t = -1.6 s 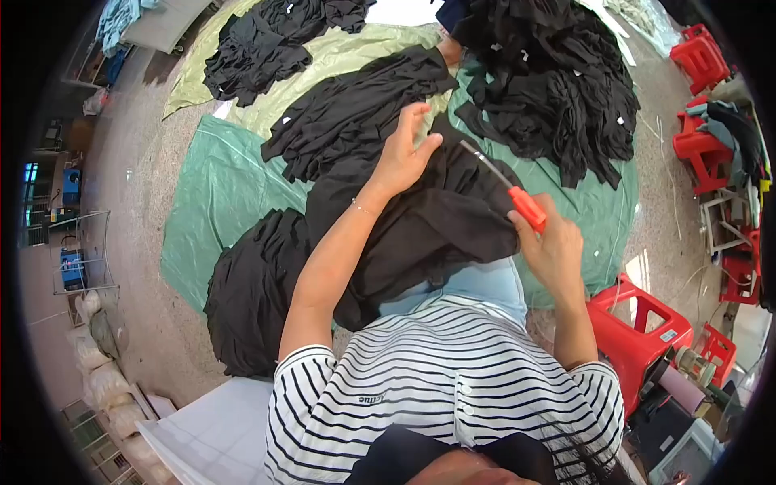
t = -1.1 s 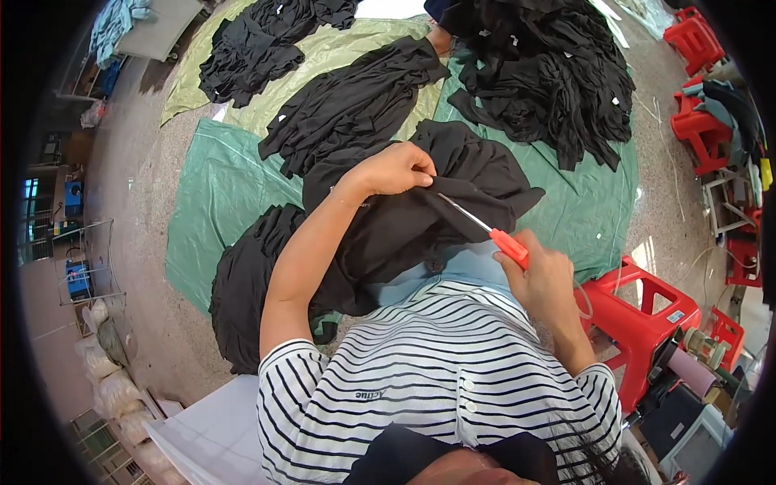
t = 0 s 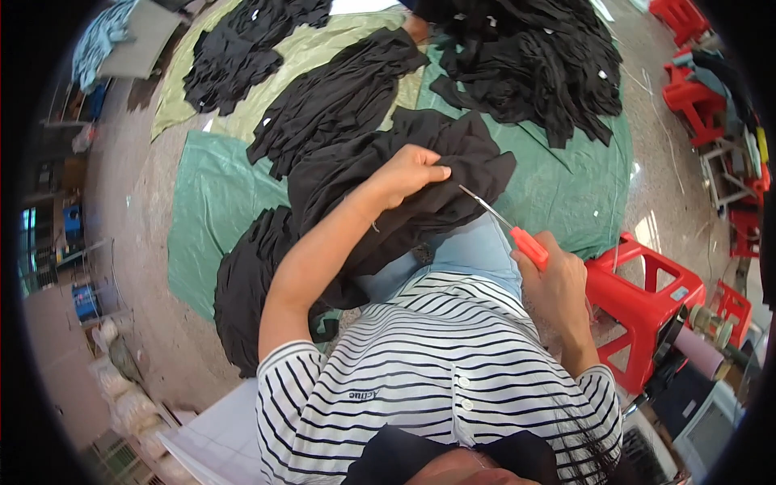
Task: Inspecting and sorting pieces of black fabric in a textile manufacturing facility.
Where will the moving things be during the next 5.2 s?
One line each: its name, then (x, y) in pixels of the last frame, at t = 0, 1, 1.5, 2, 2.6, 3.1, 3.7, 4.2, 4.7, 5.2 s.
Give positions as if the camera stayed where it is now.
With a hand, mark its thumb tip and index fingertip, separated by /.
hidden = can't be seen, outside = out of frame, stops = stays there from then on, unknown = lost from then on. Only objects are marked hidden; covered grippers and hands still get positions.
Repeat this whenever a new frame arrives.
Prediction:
red-handled tool with metal nozzle: (524, 242) (583, 202) (579, 188) (532, 174) (506, 211) (503, 210) (513, 210) (572, 204) (527, 234) (510, 248)
black garment: (406, 204) (400, 184) (249, 265) (255, 320) (257, 285) stops
black garment: hidden hidden (380, 190) (380, 190) (397, 185) (409, 187) (418, 184) (401, 184) (399, 173) (400, 173)
left hand: (450, 175)/(452, 180) (428, 190)/(421, 140) (161, 356)/(154, 345) (139, 353)/(140, 352) (424, 139)/(417, 147) (432, 146)/(421, 139) (447, 148)/(443, 141) (488, 235)/(490, 231) (443, 195)/(449, 187) (445, 194)/(446, 184)
right hand: (516, 255)/(533, 251) (568, 207)/(578, 205) (566, 191)/(577, 190) (522, 182)/(534, 177) (498, 219)/(512, 213) (498, 221)/(513, 218) (508, 220)/(524, 220) (560, 209)/(572, 211) (520, 243)/(534, 237) (504, 258)/(522, 259)

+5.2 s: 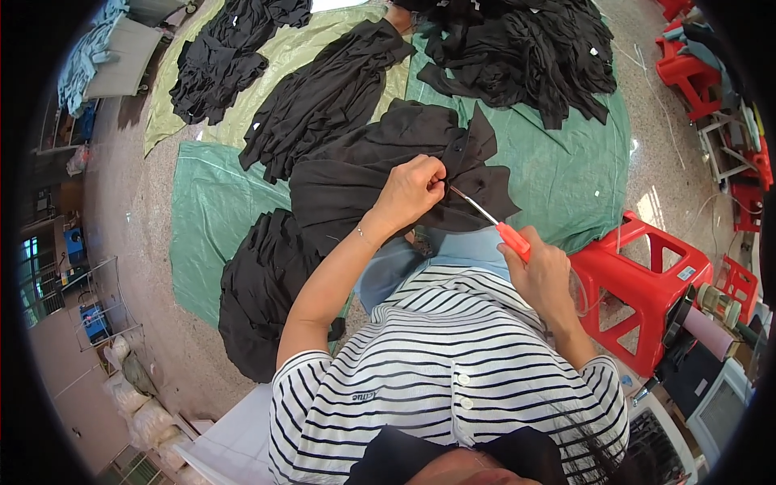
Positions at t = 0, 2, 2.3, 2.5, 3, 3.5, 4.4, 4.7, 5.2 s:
red-handled tool with metal nozzle: (509, 236) (579, 171) (582, 160) (583, 137) (574, 138) (546, 175) (467, 142) (405, 162) outside
black garment: (388, 170) (377, 184) (273, 249) (227, 299) (231, 365) (265, 291) stops
black garment: hidden hidden (399, 179) (399, 179) (399, 179) (385, 177) (418, 226) (412, 235) (427, 181)
left hand: (439, 185)/(438, 175) (487, 204)/(487, 191) (226, 297)/(223, 268) (163, 413)/(155, 409) (157, 333)/(155, 330) (425, 191)/(426, 144) (375, 233)/(363, 212) (377, 262)/(359, 251) (355, 282)/(341, 274)
right hand: (504, 248)/(522, 248) (564, 172)/(570, 172) (566, 159)/(572, 158) (562, 139)/(574, 123) (556, 142)/(564, 126) (534, 182)/(546, 177) (460, 153)/(464, 122) (432, 174)/(405, 142) (531, 17)/outside

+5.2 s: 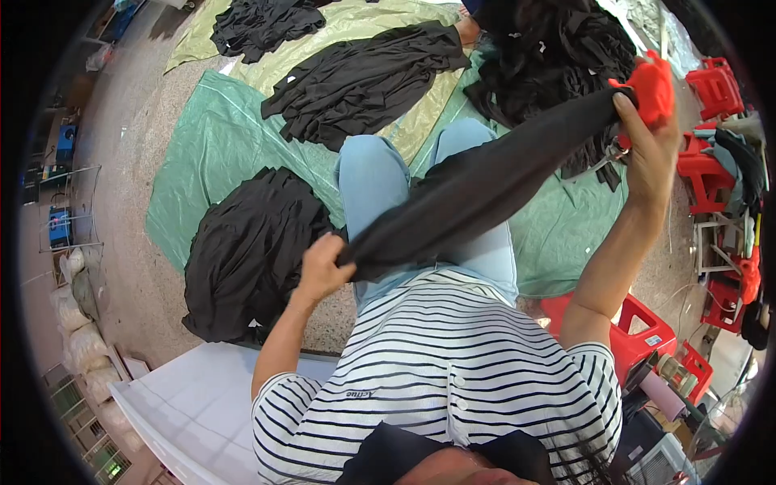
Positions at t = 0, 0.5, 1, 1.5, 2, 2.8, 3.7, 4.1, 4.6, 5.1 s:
red-handled tool with metal nozzle: (651, 89) (641, 172) (546, 222) (520, 232) (518, 232) (532, 209) (529, 204) (531, 199) (550, 227) (532, 249)
black garment: (479, 188) (438, 170) (436, 217) (435, 218) (435, 219) (438, 214) (435, 213) (434, 214) (442, 192) (431, 214)
left hand: (352, 263)/(341, 250) (295, 277)/(286, 268) (413, 177)/(419, 165) (462, 175)/(463, 165) (461, 170)/(463, 161) (478, 147)/(479, 137) (472, 149)/(470, 140) (472, 142)/(470, 132) (473, 227)/(477, 219) (448, 186)/(456, 176)
right hand: (621, 92)/(644, 60) (616, 175)/(633, 157) (539, 234)/(552, 209) (515, 243)/(531, 235) (514, 242)/(530, 241) (525, 219)/(542, 222) (521, 214)/(538, 217) (523, 207)/(538, 209) (542, 233)/(552, 230) (524, 259)/(536, 251)

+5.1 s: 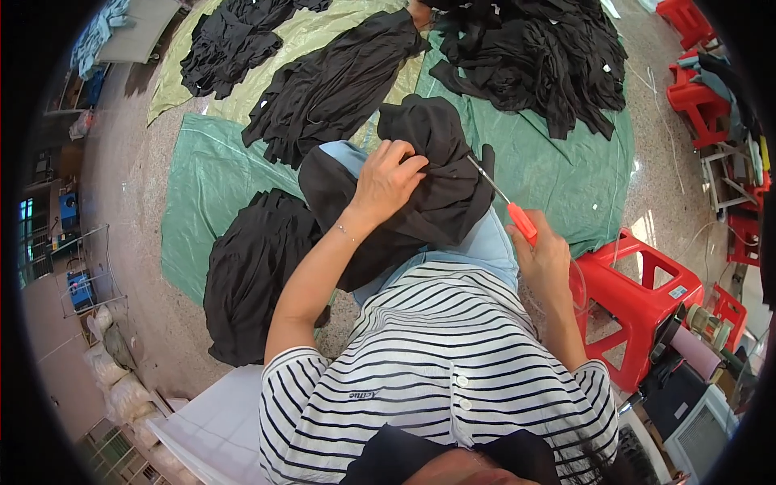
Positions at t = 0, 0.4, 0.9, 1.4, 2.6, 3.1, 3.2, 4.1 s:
red-handled tool with metal nozzle: (518, 217) (499, 224) (496, 221) (518, 231) hidden hidden hidden hidden
black garment: (406, 204) (403, 200) (403, 202) (409, 205) (406, 205) (404, 183) (404, 180) (251, 91)
left hand: (417, 173)/(421, 160) (426, 158)/(417, 159) (427, 154)/(421, 156) (451, 159)/(449, 166) (378, 276)/(360, 238) (356, 258)/(339, 232) (357, 260)/(338, 232) (225, 296)/(204, 277)
right hand: (511, 229)/(523, 218) (493, 239)/(507, 228) (491, 233)/(506, 224) (513, 242)/(528, 237) (515, 194)/(519, 188) (442, 93)/(440, 87) (445, 87)/(443, 80) unknown

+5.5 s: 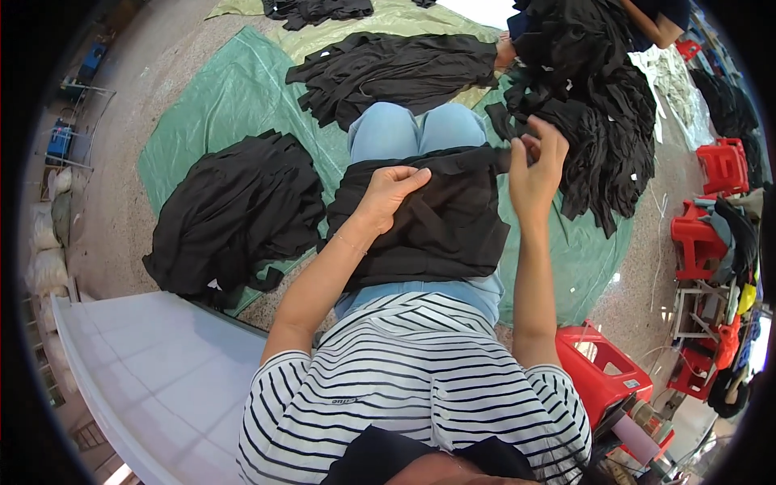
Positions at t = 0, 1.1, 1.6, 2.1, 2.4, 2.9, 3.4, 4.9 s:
black garment: (422, 221) (417, 205) stops
left hand: (426, 172)/(431, 180) (418, 239)/(418, 242) (415, 250)/(413, 248) (411, 261)/(411, 251) (410, 254)/(412, 246) (407, 259)/(409, 260) (408, 267)/(409, 255) (406, 261)/(408, 258)
right hand: (511, 142)/(522, 127) (425, 253)/(428, 246) (423, 260)/(422, 250) (422, 264)/(423, 256) (424, 261)/(425, 254) (422, 271)/(420, 261) (424, 267)/(423, 259) (421, 256)/(421, 257)

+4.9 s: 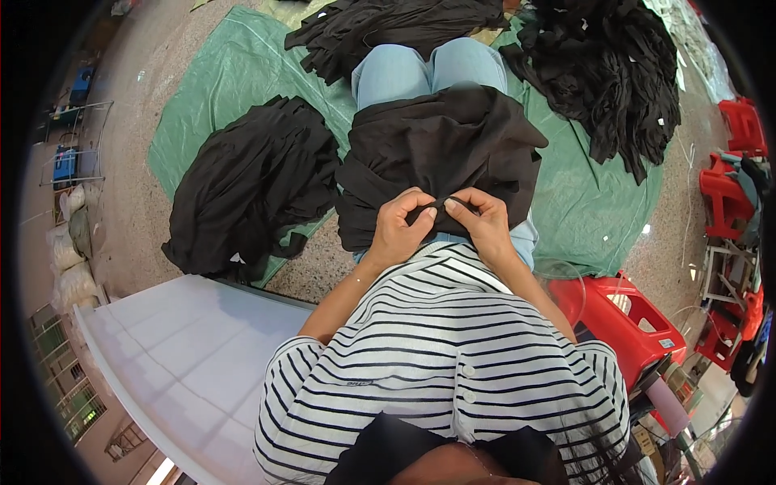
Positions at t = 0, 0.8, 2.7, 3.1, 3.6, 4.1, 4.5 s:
left hand: (431, 210)/(432, 207) (431, 208)/(431, 209) (445, 221)/(443, 223) (445, 217)/(445, 224) (445, 217)/(444, 222) (448, 222)/(446, 223) (444, 227)/(440, 222)
right hand: (446, 204)/(446, 206) (437, 202)/(439, 203) (456, 234)/(457, 226) stops

